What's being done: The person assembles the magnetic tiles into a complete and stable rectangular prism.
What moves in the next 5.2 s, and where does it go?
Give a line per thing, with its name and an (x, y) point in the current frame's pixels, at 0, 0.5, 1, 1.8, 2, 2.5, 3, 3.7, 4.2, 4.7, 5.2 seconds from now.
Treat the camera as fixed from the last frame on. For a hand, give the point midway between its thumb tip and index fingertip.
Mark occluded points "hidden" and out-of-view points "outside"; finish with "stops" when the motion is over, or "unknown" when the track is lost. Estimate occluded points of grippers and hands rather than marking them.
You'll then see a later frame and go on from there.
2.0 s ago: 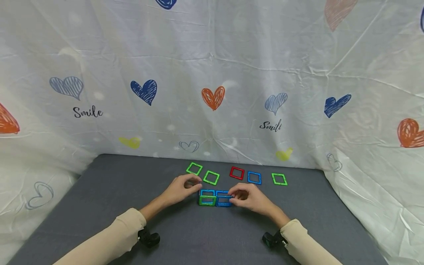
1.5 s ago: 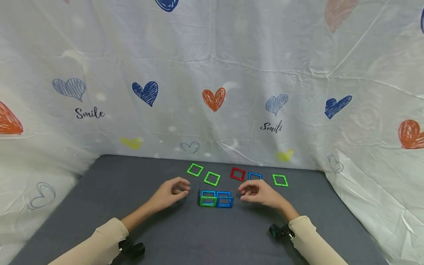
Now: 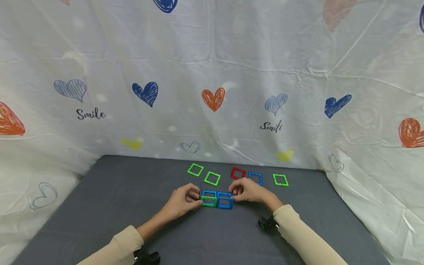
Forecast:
partly built magnetic tile box: (217, 199) (220, 201) (223, 205) (222, 206) (222, 206) (223, 205) (227, 204) (235, 204) (248, 204) (257, 205) (257, 205)
left hand: (200, 198) (203, 196) (209, 191) (207, 198) (206, 210) (211, 212) (209, 203) (219, 195) (232, 194) (240, 195) (234, 192)
right hand: (229, 197) (236, 206) (238, 219) (237, 204) (234, 194) (230, 194) (242, 205) (251, 214) (264, 215) (272, 217) (273, 218)

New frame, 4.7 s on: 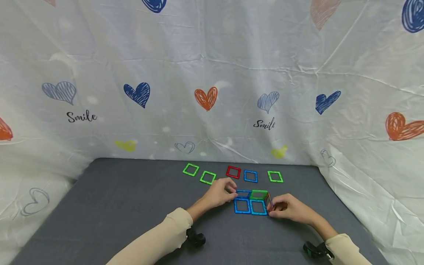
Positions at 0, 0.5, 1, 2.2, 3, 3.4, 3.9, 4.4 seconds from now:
green square magnetic tile: (191, 169) (191, 169) (191, 169) (191, 169) (191, 169) (190, 170) (186, 171) (179, 171)
left hand: (236, 193) (230, 190) (217, 184) (185, 174) (188, 173) (186, 176) (185, 175) (177, 175)

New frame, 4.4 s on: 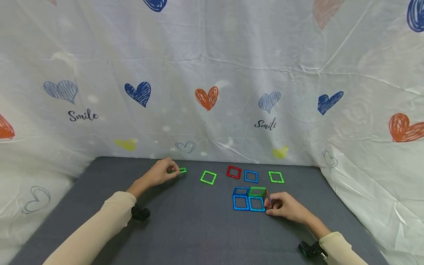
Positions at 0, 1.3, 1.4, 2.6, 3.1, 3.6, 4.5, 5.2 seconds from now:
green square magnetic tile: (179, 171) (184, 183) (185, 185) (208, 196) (219, 200) (228, 202) (242, 202) (254, 204)
left hand: (177, 174) (181, 180) (183, 182) (206, 192) (217, 197) (227, 199) (242, 199) (255, 201)

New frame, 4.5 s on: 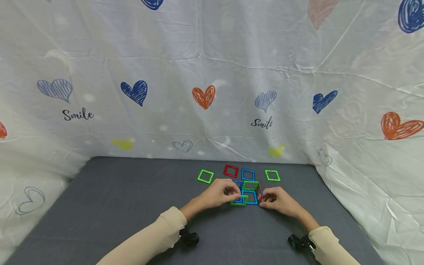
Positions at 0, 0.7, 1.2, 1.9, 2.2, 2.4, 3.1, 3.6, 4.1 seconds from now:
partly built magnetic tile box: (244, 193) (251, 191) (254, 189) (253, 190) (250, 191) (244, 193) stops
green square magnetic tile: (239, 200) (251, 202) stops
left hand: (239, 197) (252, 199) (254, 199) (251, 200) (245, 199) (235, 198) (199, 196) (193, 191) (198, 182)

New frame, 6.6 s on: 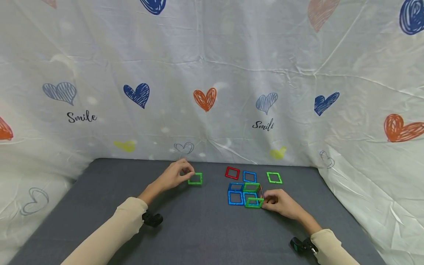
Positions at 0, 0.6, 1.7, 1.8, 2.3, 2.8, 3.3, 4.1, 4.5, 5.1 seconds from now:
green square magnetic tile: (195, 179) (198, 185) (215, 197) (217, 199) (222, 200) (229, 202) (235, 203) stops
left hand: (192, 175) (196, 182) (213, 194) (214, 195) (221, 197) (228, 198) (234, 199) stops

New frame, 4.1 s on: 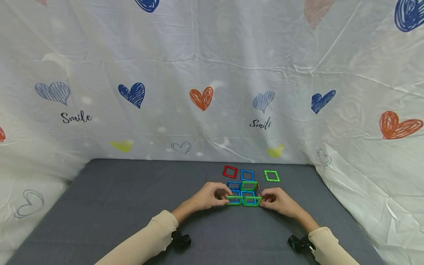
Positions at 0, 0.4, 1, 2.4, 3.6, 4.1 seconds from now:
left hand: (229, 201) (229, 201) (230, 201) (210, 188) (226, 173) (227, 176)

